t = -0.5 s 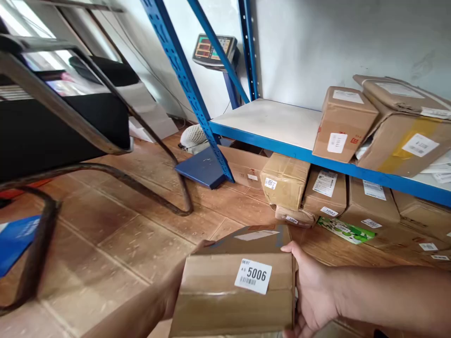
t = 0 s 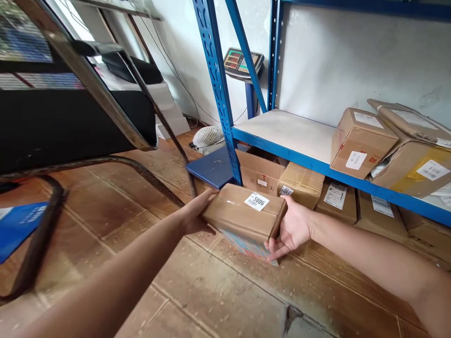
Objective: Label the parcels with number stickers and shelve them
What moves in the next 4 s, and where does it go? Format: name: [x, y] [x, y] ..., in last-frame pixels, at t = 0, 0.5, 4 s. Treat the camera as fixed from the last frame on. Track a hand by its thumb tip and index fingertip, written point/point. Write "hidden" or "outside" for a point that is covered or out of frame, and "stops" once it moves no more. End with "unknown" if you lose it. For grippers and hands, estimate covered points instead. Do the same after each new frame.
cardboard box with blue print, sticker 5006: [245, 222] [260, 218] [254, 180]
left hand: [223, 193]/[228, 205] [245, 188]/[248, 181] [317, 207]/[327, 208]
right hand: [277, 196]/[259, 233] [267, 256]/[284, 227] [329, 219]/[353, 219]

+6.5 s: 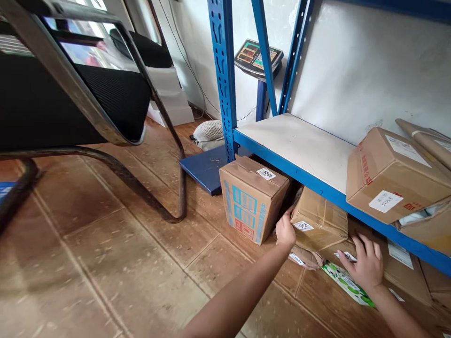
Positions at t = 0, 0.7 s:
small brown box with shipping label, sticker 5007: [350, 249] [363, 248]
left hand: [286, 209]/[291, 204] [275, 214]/[276, 212]
right hand: [338, 248]/[348, 231] [317, 228]/[327, 212]

